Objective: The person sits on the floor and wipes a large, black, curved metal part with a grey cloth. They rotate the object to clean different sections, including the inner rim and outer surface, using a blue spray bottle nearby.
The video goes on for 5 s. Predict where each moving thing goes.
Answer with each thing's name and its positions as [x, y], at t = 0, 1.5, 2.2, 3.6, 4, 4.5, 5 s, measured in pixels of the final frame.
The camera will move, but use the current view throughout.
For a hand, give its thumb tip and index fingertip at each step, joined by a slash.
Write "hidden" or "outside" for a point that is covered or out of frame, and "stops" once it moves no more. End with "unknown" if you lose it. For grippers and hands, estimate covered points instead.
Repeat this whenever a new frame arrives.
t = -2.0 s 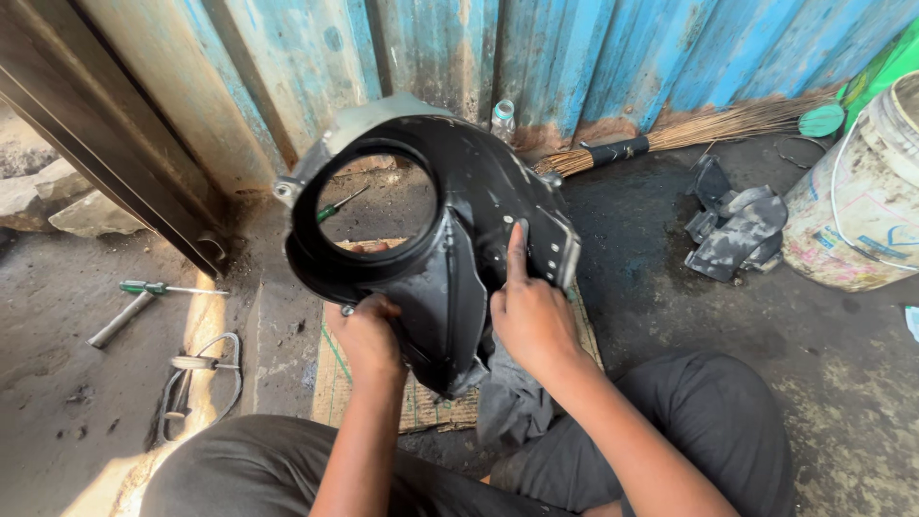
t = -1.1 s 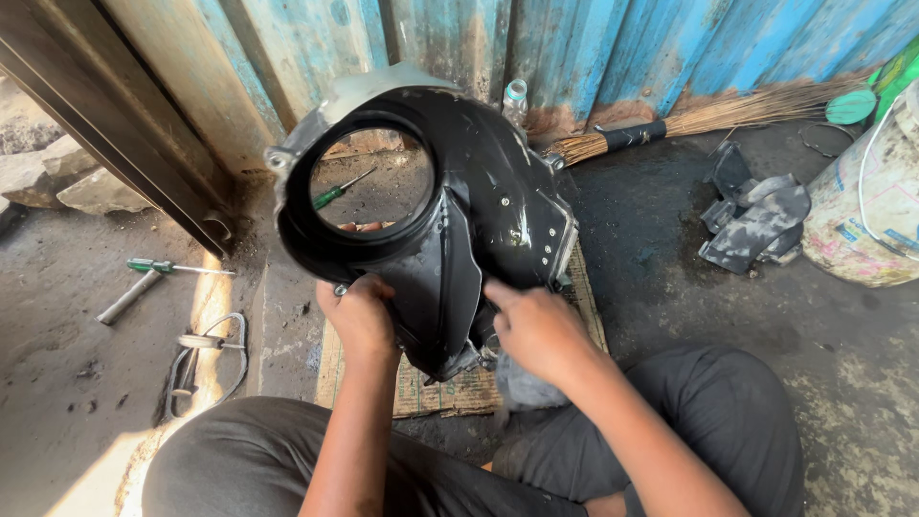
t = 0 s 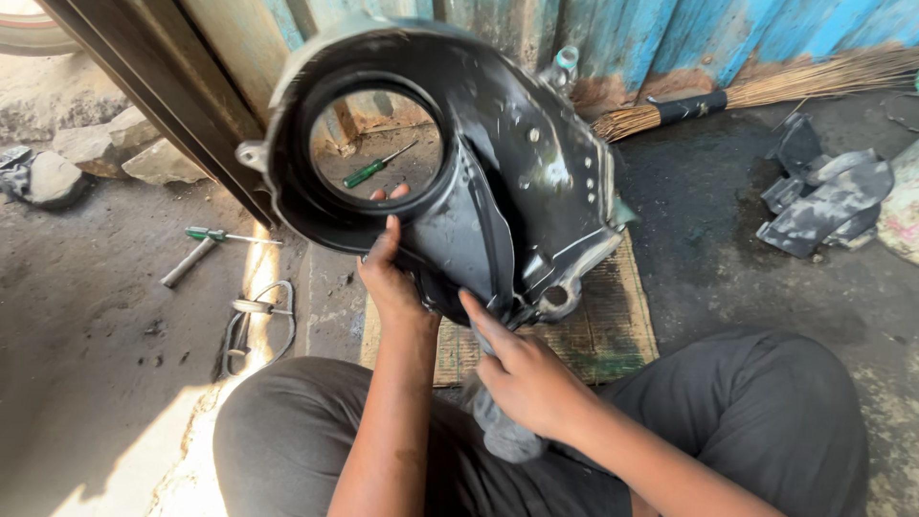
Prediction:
black curved metal cover: [448, 175] [498, 180] [514, 185] [529, 242] [520, 217] [522, 204] [525, 199]
grey cloth: [505, 425] [501, 395] [511, 403] [534, 397] [524, 382] hidden hidden
left hand: [392, 222]/[383, 190] [420, 221]/[411, 198] [429, 219]/[414, 192] [456, 221]/[453, 233] [438, 212]/[449, 215] [444, 213]/[448, 209] [450, 217]/[453, 211]
right hand: [488, 357]/[471, 286] [482, 335]/[488, 263] [514, 334]/[491, 280] [527, 305]/[520, 291] [522, 287]/[513, 238] [508, 255]/[514, 243] [510, 263]/[502, 220]

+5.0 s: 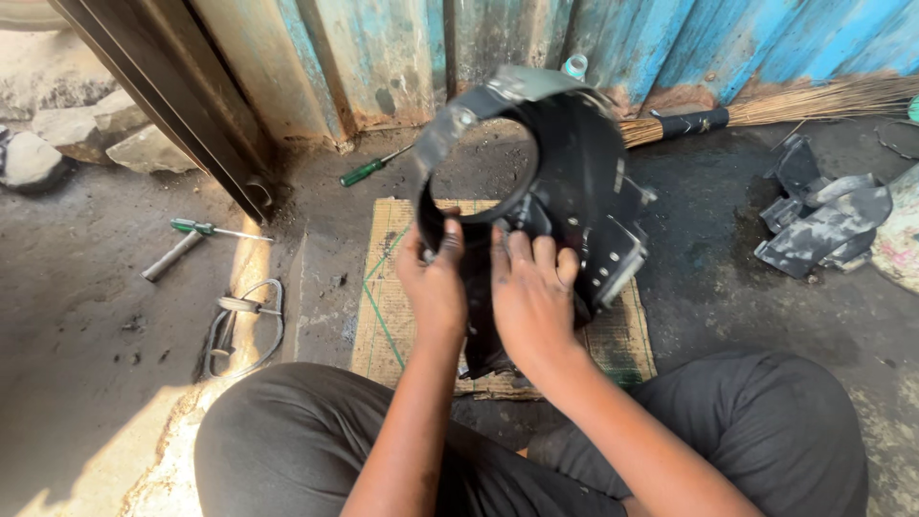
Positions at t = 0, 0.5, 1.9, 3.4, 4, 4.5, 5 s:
black curved metal cover: [528, 204] [500, 198] [495, 206] [520, 230] [524, 234] [525, 241] [528, 269]
grey cloth: hidden hidden [566, 346] [588, 375] [574, 382] [578, 383] [574, 351]
left hand: [451, 221]/[453, 214] [436, 228]/[430, 213] [412, 225]/[406, 208] [441, 233]/[442, 222] [444, 226]/[449, 224] [447, 231]/[449, 229] [475, 247]/[471, 239]
right hand: [511, 270]/[503, 225] [493, 350]/[483, 336] [575, 259]/[583, 203] [584, 242]/[554, 190] [580, 269]/[559, 216] [576, 283]/[561, 230] [602, 227]/[586, 158]

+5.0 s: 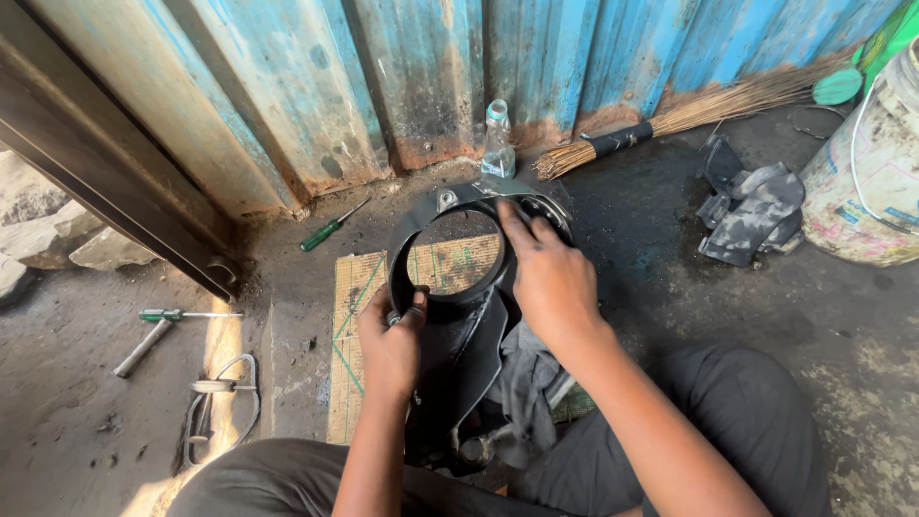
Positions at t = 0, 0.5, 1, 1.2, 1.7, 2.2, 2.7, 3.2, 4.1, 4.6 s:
black curved metal cover: [474, 309] [477, 316] [468, 288] [460, 285] [462, 285] [409, 260] [339, 251] [365, 257] [397, 256] [398, 256]
grey cloth: [527, 381] [530, 392] [516, 369] [523, 371] [521, 376] [530, 387] [601, 356] [530, 330] [515, 410] [512, 414]
left hand: [420, 297]/[418, 289] [420, 298]/[421, 294] [400, 293]/[401, 284] [395, 292]/[396, 284] [397, 294]/[387, 280] [348, 295]/[343, 268] [294, 301]/[300, 279] [312, 301]/[310, 278] [334, 293]/[325, 273] [333, 292]/[325, 272]
right hand: [534, 260]/[506, 202] [532, 280]/[513, 218] [534, 305]/[526, 260] [534, 299]/[525, 239] [513, 273]/[512, 214] [520, 381]/[506, 345] [636, 249]/[596, 229] [519, 325]/[486, 277] [492, 333]/[471, 287] [487, 328]/[480, 273]

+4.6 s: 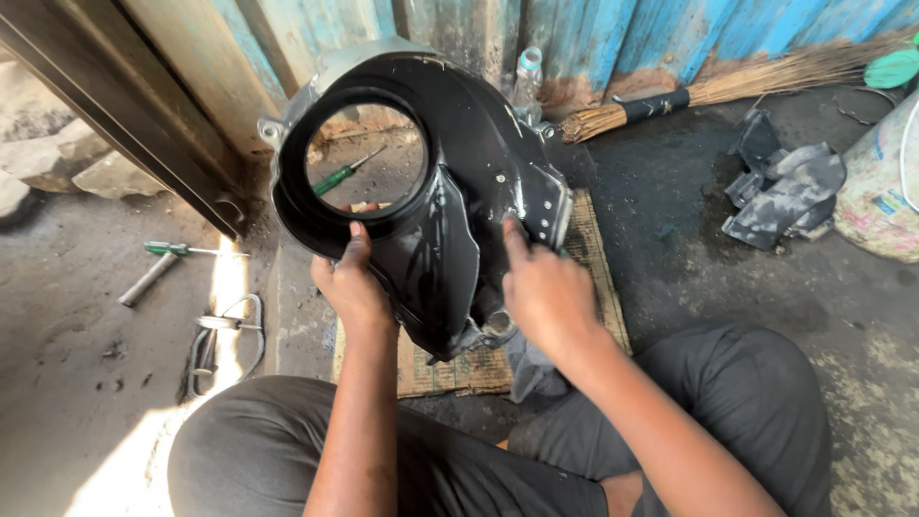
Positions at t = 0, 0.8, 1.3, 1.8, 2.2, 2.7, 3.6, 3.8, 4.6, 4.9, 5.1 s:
black curved metal cover: [427, 198] [399, 170] [421, 174] [430, 182] [434, 178] [442, 180] [467, 178] [479, 176] [503, 179] [518, 191] [519, 193]
grey cloth: [531, 368] [501, 428] [475, 416] [470, 380] [464, 380] [473, 378] [477, 363] [476, 356] [483, 354] [504, 361] [521, 357]
left hand: [357, 230]/[350, 209] [335, 229]/[335, 198] [351, 226]/[346, 198] [356, 234]/[360, 212] [360, 232]/[361, 209] [363, 227]/[367, 204] [384, 228]/[377, 207] [397, 225]/[379, 197] [421, 234]/[400, 204] [441, 235]/[427, 209] [445, 233]/[425, 211]
right hand: [513, 281]/[510, 224] [472, 363]/[461, 300] [437, 331]/[424, 270] [452, 310]/[456, 232] [451, 311]/[431, 237] [454, 309]/[417, 247] [467, 283]/[478, 211] [476, 265]/[488, 196] [468, 267]/[476, 190] [483, 286]/[478, 214] [511, 268]/[496, 210]

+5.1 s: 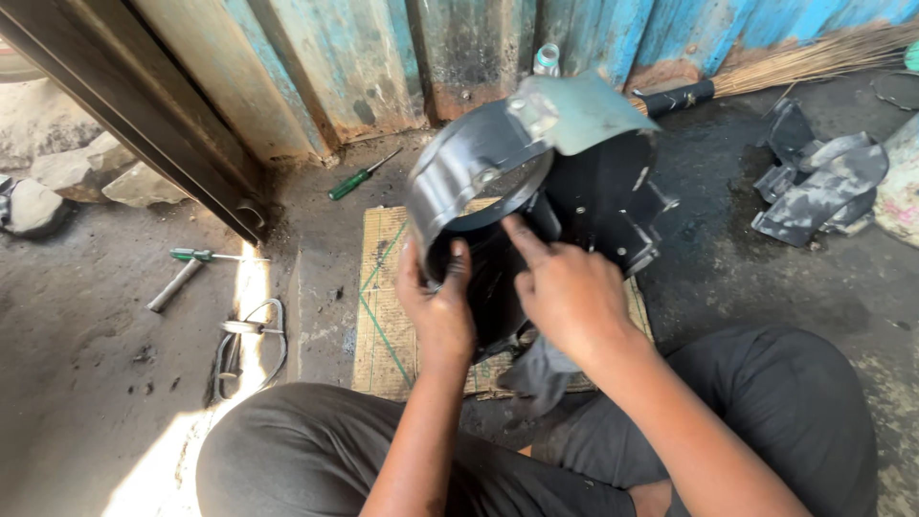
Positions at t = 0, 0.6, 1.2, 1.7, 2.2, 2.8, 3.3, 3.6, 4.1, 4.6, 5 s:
black curved metal cover: [534, 201] [510, 202] [524, 209] [540, 219] [537, 222] [412, 207] [420, 219] [427, 213] [426, 220] [436, 218] [434, 209]
grey cloth: [540, 371] [568, 360] [554, 383] [544, 259] [539, 263] [561, 423] [578, 347] [569, 364] [595, 397] [598, 396] [577, 456]
left hand: [458, 244]/[438, 221] [441, 242]/[413, 215] [457, 245]/[423, 213] [466, 276]/[436, 203] [469, 261]/[427, 201] [338, 247]/[327, 223] [348, 252]/[346, 232] [349, 251]/[354, 227] [357, 252]/[366, 231] [362, 250]/[375, 228] [359, 248]/[372, 225]
right hand: [527, 278]/[511, 218] [556, 263]/[542, 197] [525, 288]/[515, 236] [555, 277]/[531, 237] [554, 284]/[523, 239] [522, 370]/[478, 323] [581, 299]/[544, 232] [574, 308]/[525, 254] [567, 318]/[541, 239] [563, 332]/[517, 295] [504, 385]/[468, 312]

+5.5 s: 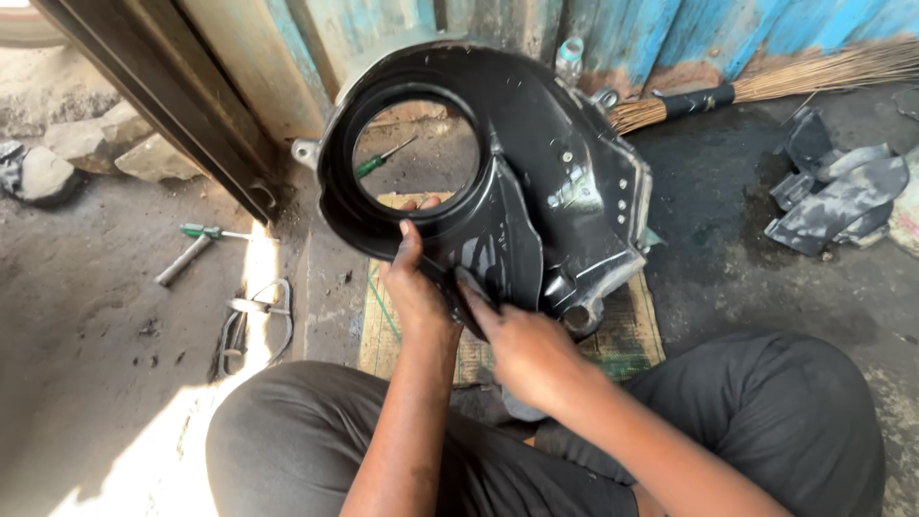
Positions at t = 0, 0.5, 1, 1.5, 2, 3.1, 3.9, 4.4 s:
black curved metal cover: [485, 184] [510, 174] [512, 172] [506, 175] [502, 173] [500, 174] [451, 166] [471, 176]
grey cloth: [523, 402] [529, 390] [535, 382] [531, 404] [535, 404] [537, 391] [539, 408] [535, 412]
left hand: [407, 222]/[415, 202] [425, 214]/[427, 199] [424, 213]/[425, 195] [423, 211]/[419, 193] [423, 216]/[417, 196] [425, 221]/[421, 205] [381, 212]/[377, 184] [394, 210]/[392, 187]
right hand: [506, 348]/[464, 267] [517, 338]/[477, 270] [528, 322]/[491, 241] [507, 338]/[488, 269] [509, 318]/[502, 250] [504, 302]/[506, 235] [504, 345]/[489, 295] [502, 345]/[479, 294]

